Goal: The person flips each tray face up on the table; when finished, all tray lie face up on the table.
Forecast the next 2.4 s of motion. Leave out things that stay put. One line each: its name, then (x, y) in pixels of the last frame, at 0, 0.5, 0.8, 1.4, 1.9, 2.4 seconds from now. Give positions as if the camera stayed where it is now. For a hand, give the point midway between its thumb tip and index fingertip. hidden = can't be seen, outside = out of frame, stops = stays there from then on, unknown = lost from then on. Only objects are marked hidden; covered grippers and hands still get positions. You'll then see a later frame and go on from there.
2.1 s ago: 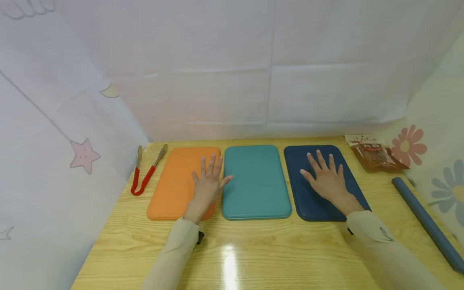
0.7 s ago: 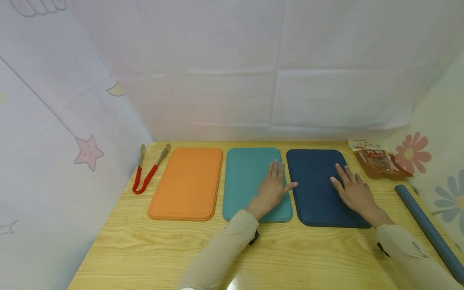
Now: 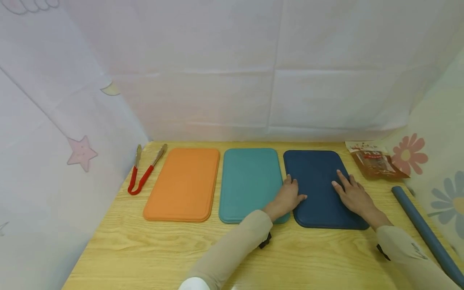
dark blue tray: (323, 188) (324, 187) (323, 188) (327, 185) (329, 182) (331, 179)
left hand: (294, 187) (296, 188) (296, 190) (296, 188) (298, 188) (312, 212)
right hand: (330, 177) (333, 180) (340, 179) (353, 171) (352, 163) (351, 152)

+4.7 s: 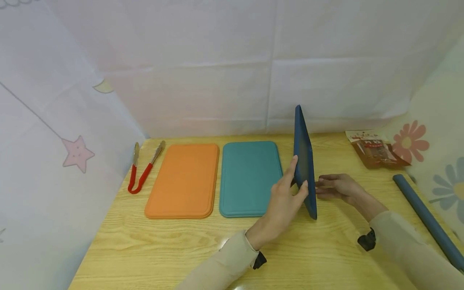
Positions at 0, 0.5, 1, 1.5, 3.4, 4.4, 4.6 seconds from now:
dark blue tray: (304, 161) (305, 166) (313, 176) (323, 180) (331, 178) stops
left hand: (296, 169) (286, 162) (282, 155) (287, 166) (273, 170) (224, 180) (226, 181)
right hand: (314, 178) (313, 183) (327, 187) (345, 185) (343, 166) (271, 175) (272, 175)

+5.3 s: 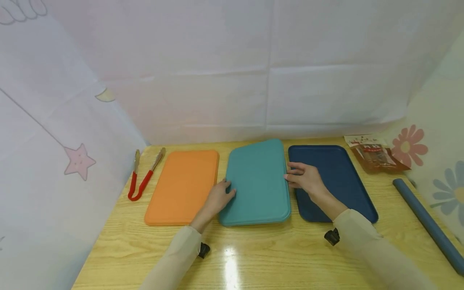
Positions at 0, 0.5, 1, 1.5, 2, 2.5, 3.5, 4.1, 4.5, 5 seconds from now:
teal tray: (256, 184) (260, 184) (261, 182) (258, 179) (256, 174) (247, 171) (243, 181) (250, 187) (255, 184) (258, 181)
left hand: (227, 186) (236, 203) (237, 219) (239, 218) (243, 213) (238, 210) (237, 205) (208, 177) (215, 185) (220, 184)
right hand: (280, 169) (281, 163) (277, 156) (269, 147) (263, 144) (266, 169) (263, 185) (275, 182) (280, 174) (281, 171)

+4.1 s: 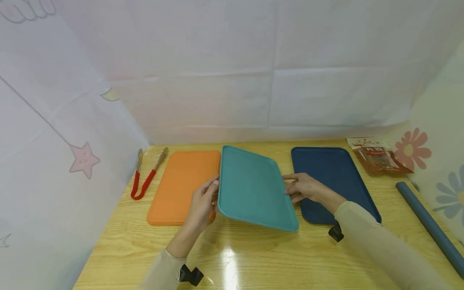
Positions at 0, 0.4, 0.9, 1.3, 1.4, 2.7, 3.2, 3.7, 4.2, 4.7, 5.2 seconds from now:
teal tray: (254, 188) (258, 185) (261, 182) stops
orange tray: (187, 187) (187, 187) (187, 187) (187, 187) (187, 187) (187, 186) (188, 187) (191, 184) (197, 180) (197, 176) (189, 179)
left hand: (212, 177) (218, 185) (223, 184) (224, 186) (224, 186) (164, 186) (166, 186) (168, 182) (172, 205) (179, 218) (173, 203)
right hand: (278, 183) (283, 176) (284, 173) (284, 176) (284, 177) (207, 180) (207, 180) (214, 170) (211, 157) (200, 149) (185, 147)

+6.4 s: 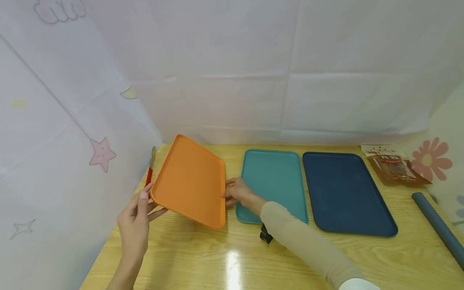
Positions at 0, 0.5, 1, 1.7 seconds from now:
left hand: (145, 189) (156, 171) (162, 173) unknown
right hand: (217, 189) (222, 188) (227, 178) unknown

